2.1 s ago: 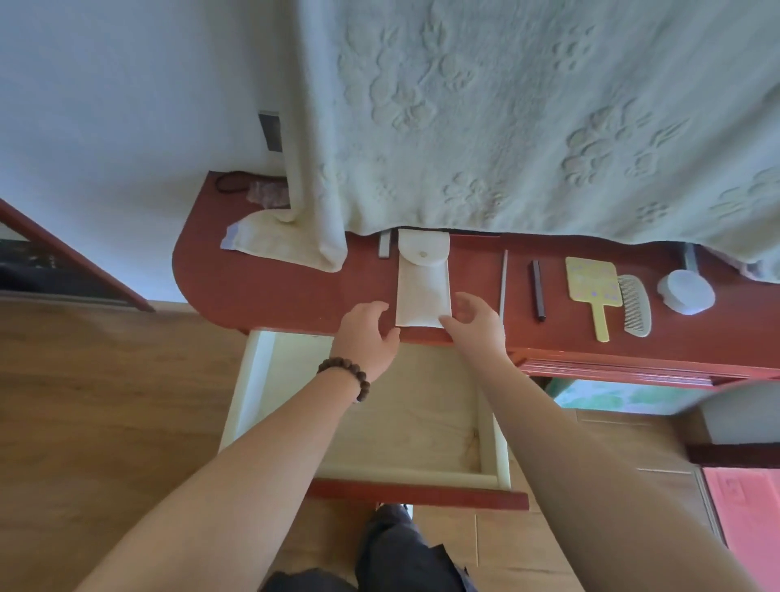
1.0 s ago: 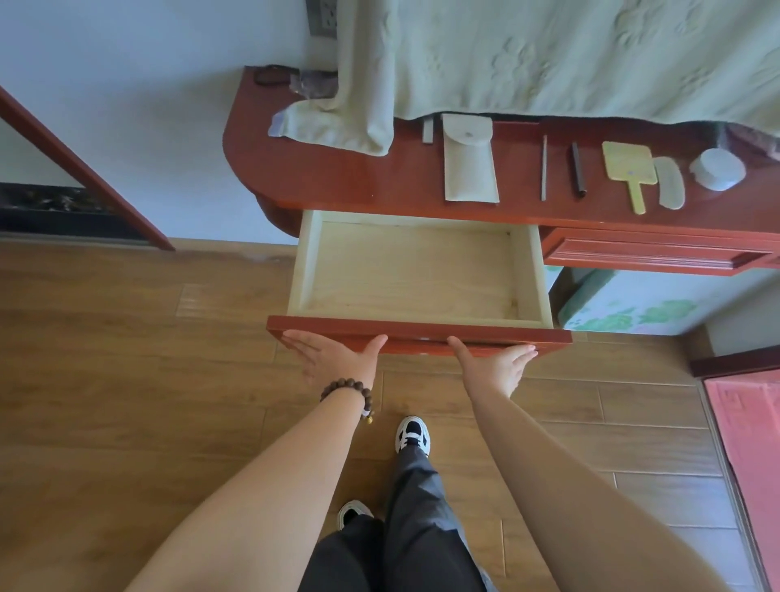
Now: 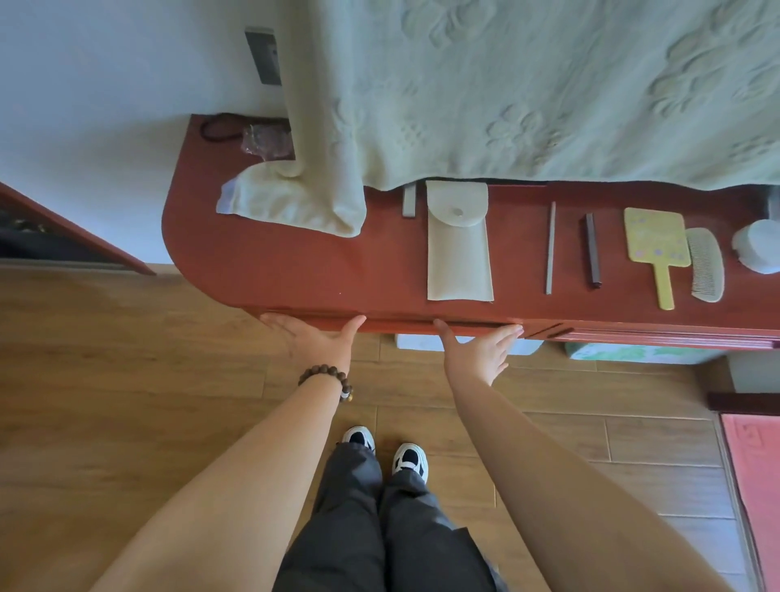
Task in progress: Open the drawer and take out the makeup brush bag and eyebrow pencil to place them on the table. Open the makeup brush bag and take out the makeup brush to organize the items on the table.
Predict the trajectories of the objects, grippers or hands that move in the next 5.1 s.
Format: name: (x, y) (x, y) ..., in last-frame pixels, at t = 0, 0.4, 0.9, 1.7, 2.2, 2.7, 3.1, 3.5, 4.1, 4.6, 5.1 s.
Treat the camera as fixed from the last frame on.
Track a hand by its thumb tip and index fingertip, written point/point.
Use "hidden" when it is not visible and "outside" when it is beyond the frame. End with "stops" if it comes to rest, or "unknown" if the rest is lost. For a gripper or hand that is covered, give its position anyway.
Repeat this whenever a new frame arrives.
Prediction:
cream makeup brush bag: (458, 240) (458, 240) (458, 240) (477, 240) (510, 237) (503, 242) (518, 233) (504, 209) (510, 208) (505, 218) (490, 229)
makeup brush in clear sleeve: hidden hidden hidden hidden hidden hidden hidden hidden hidden (546, 107) (524, 113)
makeup brush in clear sleeve: hidden hidden hidden hidden hidden hidden hidden hidden hidden (646, 63) (612, 78)
left hand: (368, 308)/(266, 311) (364, 305)/(266, 305) (408, 342)/(397, 322) (490, 248)/(450, 238) (536, 222)/(521, 201) (511, 233)/(513, 191) (523, 257)/(515, 199) (523, 227)/(493, 182) (531, 210)/(502, 170) (531, 213)/(493, 173) (508, 232)/(475, 190)
right hand: (438, 317)/(518, 328) (440, 316)/(516, 323) (477, 346)/(488, 342) (556, 243)/(548, 245) (517, 234)/(505, 167) (535, 171)/(515, 154) (569, 39)/(595, 91) (592, 36)/(598, 1) (526, 137)/(531, 106) (546, 62)/(569, 35) (520, 102)/(530, 64)

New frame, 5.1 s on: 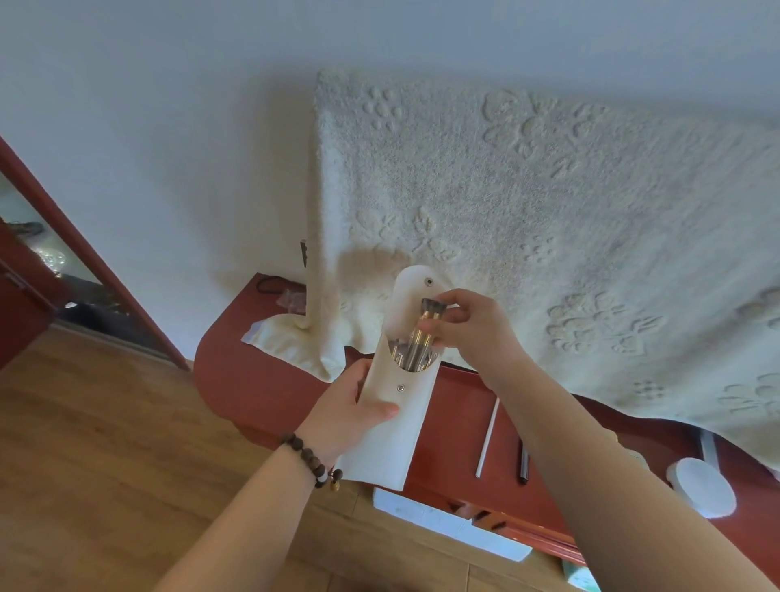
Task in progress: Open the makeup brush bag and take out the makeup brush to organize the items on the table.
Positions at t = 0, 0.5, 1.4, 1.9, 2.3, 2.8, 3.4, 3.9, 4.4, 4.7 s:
cream makeup brush bag: (395, 403) (346, 434) (348, 440) (363, 438) (362, 434) (366, 396) (363, 402) (374, 413) (394, 410) (396, 403)
makeup brush in clear sleeve: (418, 334) (432, 342) (424, 429) stops
makeup brush in clear sleeve: (428, 337) (440, 344) (448, 431) (453, 436) stops
left hand: (400, 408)/(393, 373) (350, 443)/(346, 412) (359, 441)/(346, 419) (376, 442)/(363, 418) (370, 437)/(364, 410) (361, 375)/(367, 366) (356, 373)/(365, 371) (374, 400)/(377, 384) (390, 407)/(380, 374) (408, 434)/(402, 391)
right hand: (419, 327)/(429, 307) (454, 305)/(462, 292) (446, 391)/(453, 378) (445, 395)/(460, 375) (401, 316)/(398, 317) (381, 341)/(373, 340) (379, 362)/(362, 354) (414, 389)/(400, 365) (472, 427)/(461, 408) (480, 445)/(470, 428)

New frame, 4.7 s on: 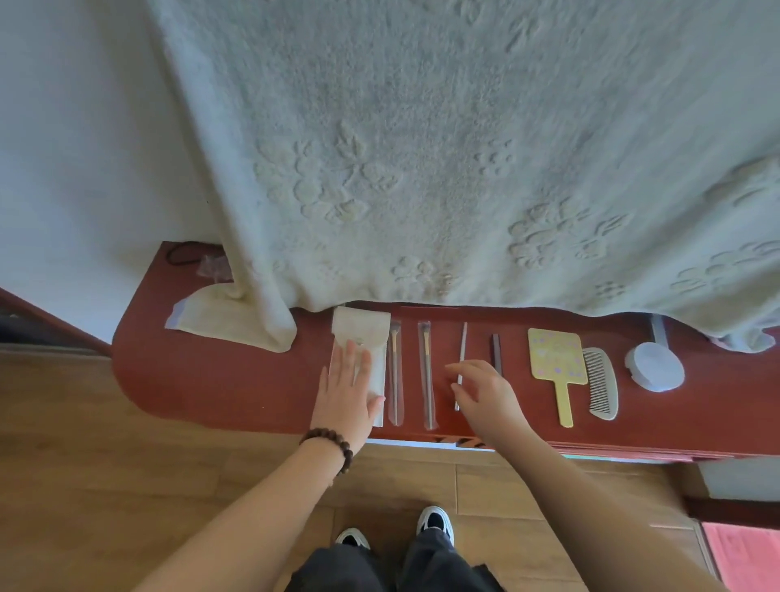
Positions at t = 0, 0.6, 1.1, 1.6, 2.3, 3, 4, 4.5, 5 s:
thin silver cosmetic pencil: (461, 363) (461, 363) (469, 363) (475, 364) (517, 377) (469, 385) (452, 374) (460, 360) (460, 360)
small silver pencil cap: hidden hidden hidden hidden (517, 319) (507, 348) (472, 366) stops
dark eyebrow pencil: (496, 355) (496, 355) (496, 355) (496, 355) (496, 355) (496, 355) (496, 355) (516, 362) (538, 372)
left hand: (381, 388)/(366, 345) (391, 384)/(372, 341) (422, 372)/(414, 340) (436, 356)/(436, 345) (506, 359)/(501, 355) (468, 372)/(462, 370) (460, 358)/(447, 364) (480, 358)/(469, 353) (518, 378)/(521, 376)
right hand: (456, 382)/(443, 367) (426, 391)/(428, 350) (448, 373)/(466, 347) (463, 371)/(467, 357) (518, 322)/(511, 317) (508, 331)/(504, 333) (489, 340)/(497, 343) (496, 352)/(506, 354) (525, 339)/(522, 346)

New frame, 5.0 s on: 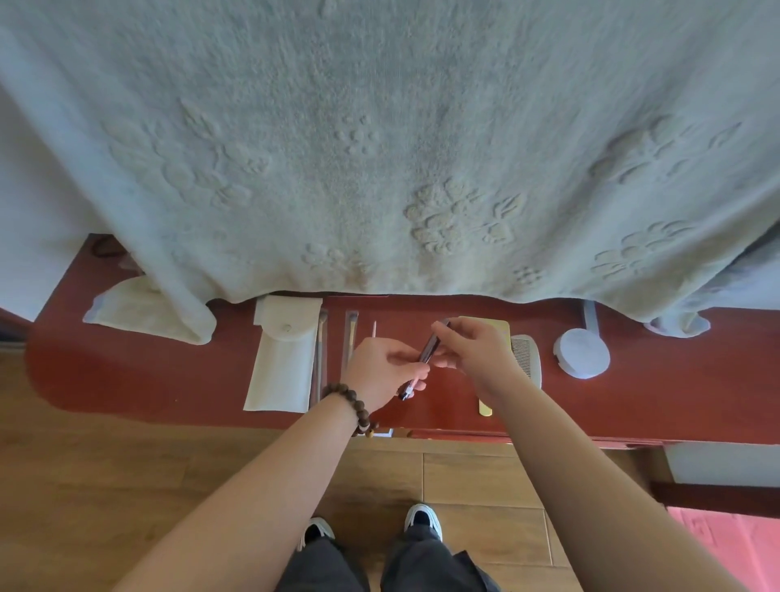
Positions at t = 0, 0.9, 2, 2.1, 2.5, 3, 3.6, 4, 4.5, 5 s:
dark eyebrow pencil cap: (438, 332) (450, 344) (434, 361) stops
round white powder compact: (583, 353) (583, 353) (583, 353) (583, 353) (583, 353) (583, 353) (579, 355) (572, 350) (661, 360) (648, 354)
left hand: (422, 366)/(426, 364) (416, 377)/(421, 373) (425, 363)/(406, 362) (423, 362)/(404, 357) (425, 360)/(407, 343) (474, 392)/(454, 361) (529, 384)/(505, 353) (563, 387)/(534, 351) (705, 399)/(668, 330) (680, 339)/(660, 351)
right hand: (432, 327)/(430, 334) (449, 341)/(447, 334) (426, 354)/(435, 343) (428, 353)/(436, 343) (467, 357)/(466, 345) (547, 427)/(543, 412) (579, 385)/(591, 326) (581, 375)/(570, 323) (697, 385)/(658, 336) (758, 403)/(696, 310)

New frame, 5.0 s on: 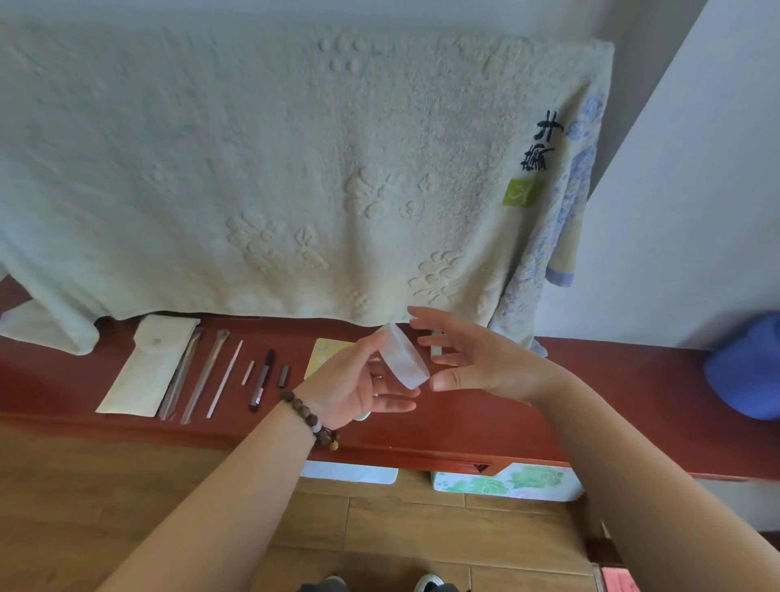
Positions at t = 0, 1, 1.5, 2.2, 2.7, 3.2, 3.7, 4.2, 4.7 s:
round white powder compact: (403, 356) (405, 359) (415, 361) (425, 379) (420, 381) (418, 383) (413, 373) stops
left hand: (395, 336)/(413, 354) (392, 365)/(415, 341) (399, 384)/(399, 352) (395, 421)/(374, 363) (396, 421)/(373, 363) (361, 422)/(342, 368) (356, 423)/(337, 370) (317, 408)/(319, 370) (331, 410)/(329, 359)
right hand: (424, 383)/(407, 312) (443, 301)/(424, 310) (454, 307)/(443, 311) (438, 331)/(429, 327) (435, 342)/(433, 328) (402, 404)/(435, 376) (393, 388)/(435, 367) (354, 423)/(363, 391) (325, 429)/(357, 398)

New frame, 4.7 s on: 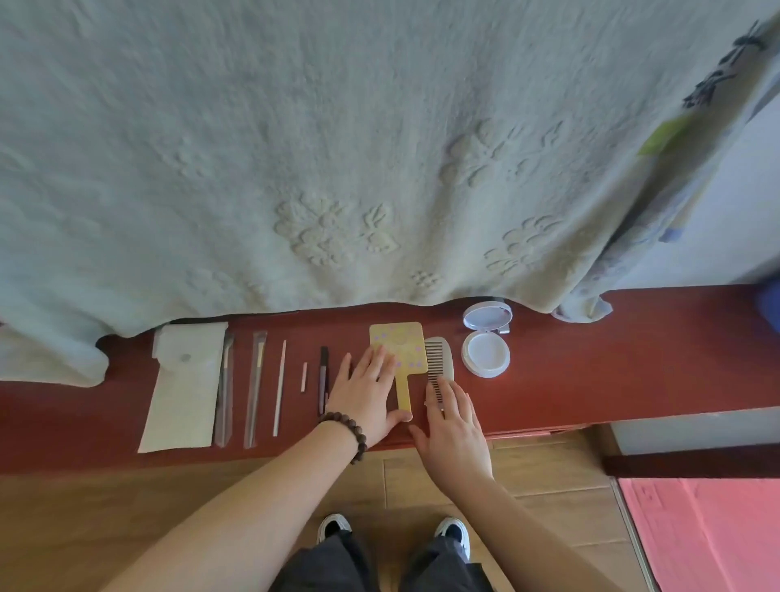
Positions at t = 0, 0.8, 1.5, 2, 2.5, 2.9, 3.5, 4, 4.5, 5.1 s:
makeup brush in clear sleeve: (224, 391) (224, 391) (224, 391) (224, 391) (224, 391) (224, 391) (218, 371) (245, 362) (242, 376) (242, 376)
makeup brush in clear sleeve: (255, 388) (256, 365) (280, 356) (284, 358) (289, 353) (286, 362) (286, 362) (281, 360) (280, 357) (272, 368)
thin silver cosmetic pencil: (279, 388) (281, 368) (299, 366) (306, 368) (308, 366) (307, 376) (307, 376) (307, 376) (306, 365) (302, 353)
small silver pencil cap: (303, 377) (303, 377) (309, 372) (315, 363) (307, 368) stops
dark eyebrow pencil: (323, 381) (323, 381) (335, 360) (332, 361) (345, 355) (344, 352) (347, 370) stops
left hand: (413, 406)/(394, 349) (304, 414)/(290, 376) (319, 406)/(302, 365) (314, 411)/(297, 369) (317, 407)/(301, 364) (300, 407)/(287, 370) (199, 419)/(184, 373) (204, 424)/(187, 377) (218, 438)/(197, 379) (236, 425)/(235, 375)
right hand: (409, 427)/(433, 387) (319, 411)/(323, 369) (322, 405)/(330, 363) (323, 410)/(325, 366) (335, 399)/(340, 359) (327, 402)/(331, 359) (206, 429)/(217, 384) (224, 409)/(238, 369) (250, 426)/(267, 382) (257, 410)/(275, 366)

